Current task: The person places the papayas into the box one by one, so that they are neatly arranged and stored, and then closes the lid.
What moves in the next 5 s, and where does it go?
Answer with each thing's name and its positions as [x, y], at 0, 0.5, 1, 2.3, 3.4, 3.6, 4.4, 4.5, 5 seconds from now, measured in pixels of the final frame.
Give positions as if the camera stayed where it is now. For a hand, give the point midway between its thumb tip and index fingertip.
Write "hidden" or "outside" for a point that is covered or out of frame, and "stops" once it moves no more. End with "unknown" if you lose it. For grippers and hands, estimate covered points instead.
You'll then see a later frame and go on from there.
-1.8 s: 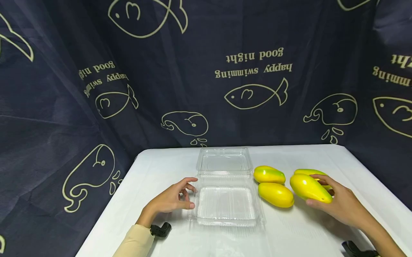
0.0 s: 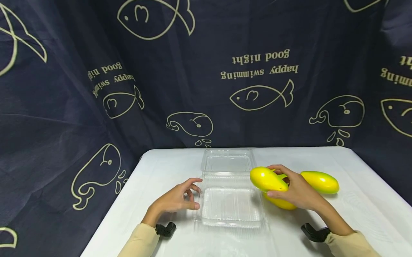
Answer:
yellow papaya: [268, 181] [253, 184] [241, 191] [220, 205] [217, 209] stops
right hand: [268, 181] [252, 185] [240, 192] [219, 208] [217, 211] [217, 211] [218, 208] [218, 207] [220, 202]

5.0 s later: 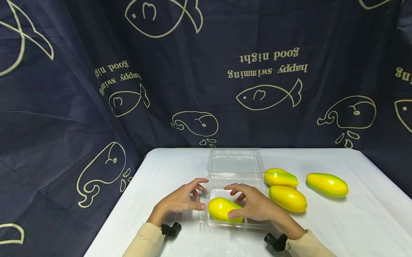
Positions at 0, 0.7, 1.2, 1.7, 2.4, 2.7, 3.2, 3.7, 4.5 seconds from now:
right hand: [226, 203] [238, 193] [250, 183] [262, 182] [275, 186] [282, 188] [291, 190] [291, 193] [288, 196]

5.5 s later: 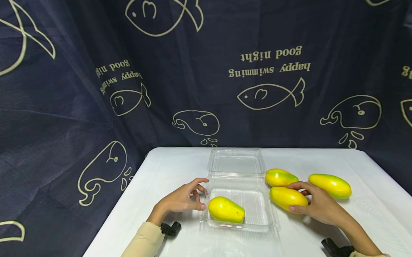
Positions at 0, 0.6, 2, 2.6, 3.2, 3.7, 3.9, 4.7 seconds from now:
yellow papaya: [288, 199] [289, 199] [287, 184] [274, 180] [258, 179] [244, 179] [240, 179] [229, 183]
right hand: [289, 199] [289, 199] [289, 183] [276, 180] [260, 179] [245, 179] [240, 180] [229, 184]

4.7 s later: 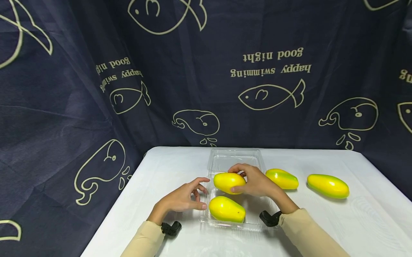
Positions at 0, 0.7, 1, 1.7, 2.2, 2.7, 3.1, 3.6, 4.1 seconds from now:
yellow papaya: [230, 183] [226, 189] stops
right hand: [230, 183] [226, 190] [226, 191] [227, 192] [228, 193] [227, 192] [229, 189] [236, 176] [251, 164]

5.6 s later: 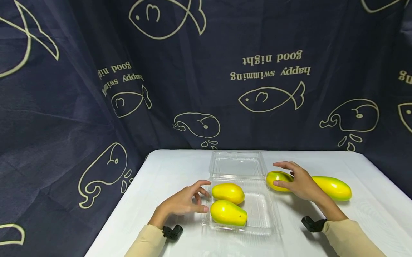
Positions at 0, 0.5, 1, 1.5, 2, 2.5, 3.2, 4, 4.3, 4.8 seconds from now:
yellow papaya with green patch: [281, 181] [281, 181] [279, 180] [280, 180] [281, 180] [282, 178] [283, 173] [272, 169] [265, 173] [258, 179]
right hand: [275, 174] [276, 179] [275, 179] [276, 179] [277, 179] [278, 177] [279, 171] [267, 168] [261, 172] [254, 177]

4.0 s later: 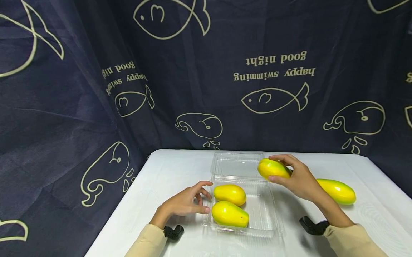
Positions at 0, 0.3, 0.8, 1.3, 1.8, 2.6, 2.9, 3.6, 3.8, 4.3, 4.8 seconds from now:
yellow papaya with green patch: [274, 171] [268, 175] [260, 180] [257, 184] [254, 190] [255, 190] [255, 191] stops
right hand: [270, 169] [264, 173] [256, 178] [253, 183] [251, 187] [250, 188] [252, 189] [254, 191] [253, 191] [255, 188] [258, 180]

